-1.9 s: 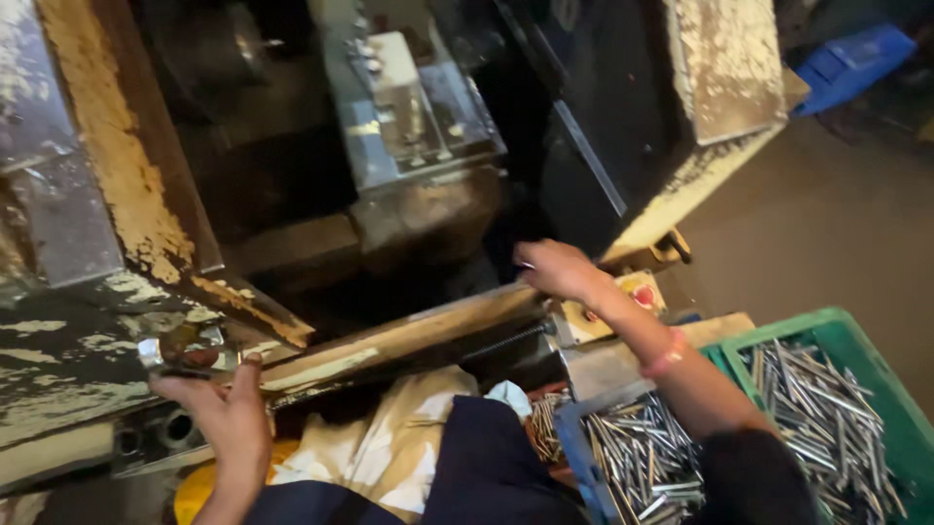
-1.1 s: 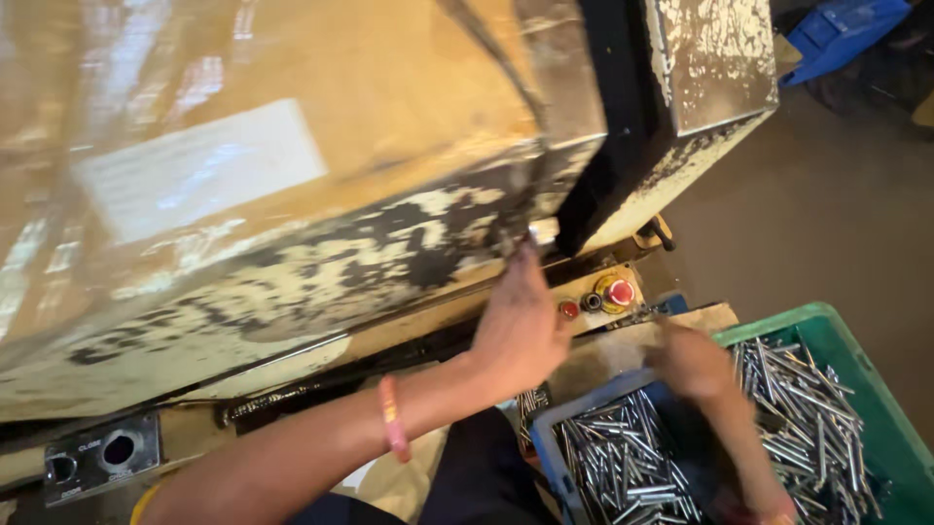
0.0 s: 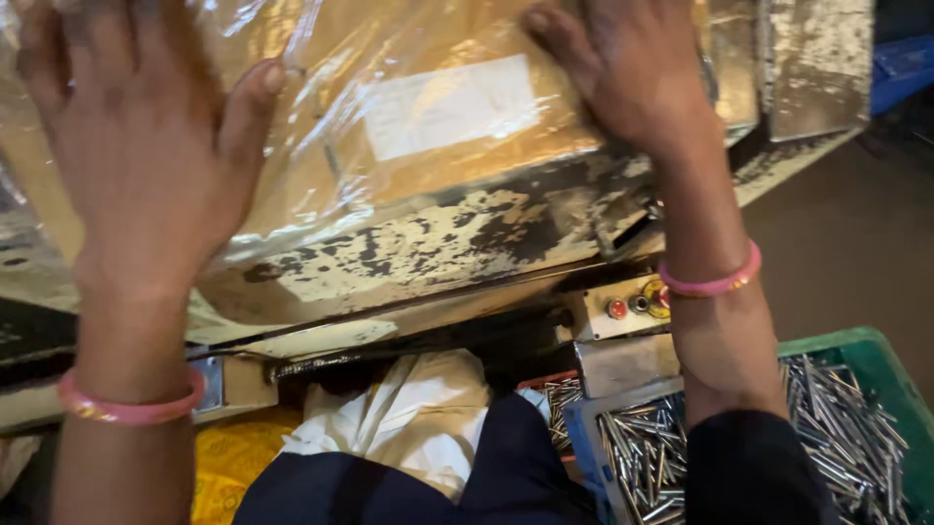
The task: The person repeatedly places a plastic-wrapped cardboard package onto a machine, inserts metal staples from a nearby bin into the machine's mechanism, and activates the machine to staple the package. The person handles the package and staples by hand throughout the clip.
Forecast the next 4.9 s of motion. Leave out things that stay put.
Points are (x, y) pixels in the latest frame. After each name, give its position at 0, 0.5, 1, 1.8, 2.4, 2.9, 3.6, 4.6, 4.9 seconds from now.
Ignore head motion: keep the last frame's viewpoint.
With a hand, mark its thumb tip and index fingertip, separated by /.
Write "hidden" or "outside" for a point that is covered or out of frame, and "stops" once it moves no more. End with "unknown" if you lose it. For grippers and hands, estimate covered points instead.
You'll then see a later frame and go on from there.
left hand: (248, 102)/outside (279, 88)/outside (292, 85)/outside (296, 95)/outside stops
right hand: (534, 15)/(565, 7) (561, 35)/(579, 10) (564, 37)/outside (572, 50)/outside (564, 47)/outside (558, 44)/outside (559, 48)/outside stops

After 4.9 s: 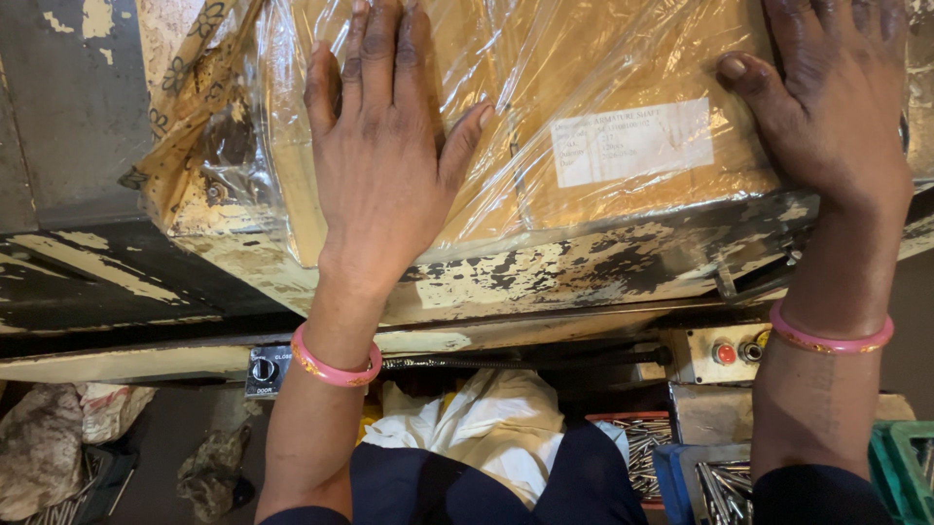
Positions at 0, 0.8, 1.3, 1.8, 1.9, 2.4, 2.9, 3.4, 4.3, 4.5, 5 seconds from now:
sliding machine door covered with plastic-wrapped cardboard: (598, 146) (598, 146) (598, 146) (598, 146) (598, 146) (555, 172) (572, 158) (481, 146) (295, 76) (273, 68) (258, 70)
short steel pin: hidden hidden hidden hidden hidden hidden hidden hidden (582, 1) (582, 1) (553, 19)
short steel pin: hidden hidden hidden hidden hidden hidden (765, 434) (814, 382) (626, 176) (586, 79) (567, 52)
left hand: (487, 107)/(408, 13) (487, 105)/(411, 13) (473, 102)/(414, 32) (590, 200)/(551, 129) (696, 278)/(700, 214) (805, 260)/(775, 220) (863, 244)/(831, 259) (673, 231)/(654, 234) (507, 270)/(501, 297) (504, 283)/(498, 306) (496, 303)/(494, 310)
right hand: (737, 76)/outside (729, 72)/outside (733, 65)/(757, 63) (746, 162)/(782, 115) (771, 252)/(831, 183) (749, 459)/(746, 449) (753, 434)/(761, 428) (841, 390)/(827, 378) (626, 176)/(611, 175) (609, 80)/(594, 75) (557, 14)/(552, 13)

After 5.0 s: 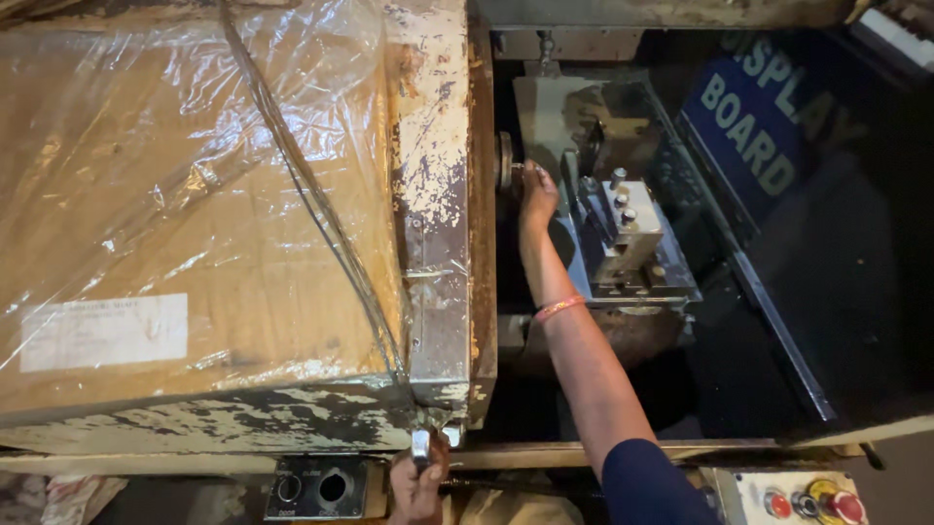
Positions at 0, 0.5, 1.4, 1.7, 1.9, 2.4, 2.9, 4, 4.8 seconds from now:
sliding machine door covered with plastic-wrapped cardboard: (197, 248) (187, 252) (178, 260) (168, 292) (168, 292) (168, 292) (168, 292) (243, 305) (356, 357)
short steel pin: (520, 166) (516, 182) (510, 209) (509, 211) (509, 213) (508, 216) (510, 226) (625, 409) hidden
short steel pin: (539, 196) (529, 168) (507, 157) (502, 160) (498, 161) (490, 166) (494, 165) (504, 180) hidden
black rotary switch knob: (287, 487) (287, 487) (287, 487) (287, 487) (282, 495) (270, 511) (279, 495) hidden outside
left hand: (437, 465)/(440, 469) (430, 467)/(432, 461) (431, 468)/(432, 466) (438, 473)/(442, 455) (342, 471)/(319, 476) (285, 513)/(285, 502) (290, 484)/(284, 512) (414, 462)/(346, 438) outside/(544, 450)
right hand: (530, 158)/(527, 156) (555, 162)/(558, 155) (530, 158)/(529, 154) (518, 157)/(518, 160) (511, 151)/(515, 157) (499, 165)/(498, 168) (501, 167)/(499, 174) (617, 394)/(620, 383) outside/(723, 521)

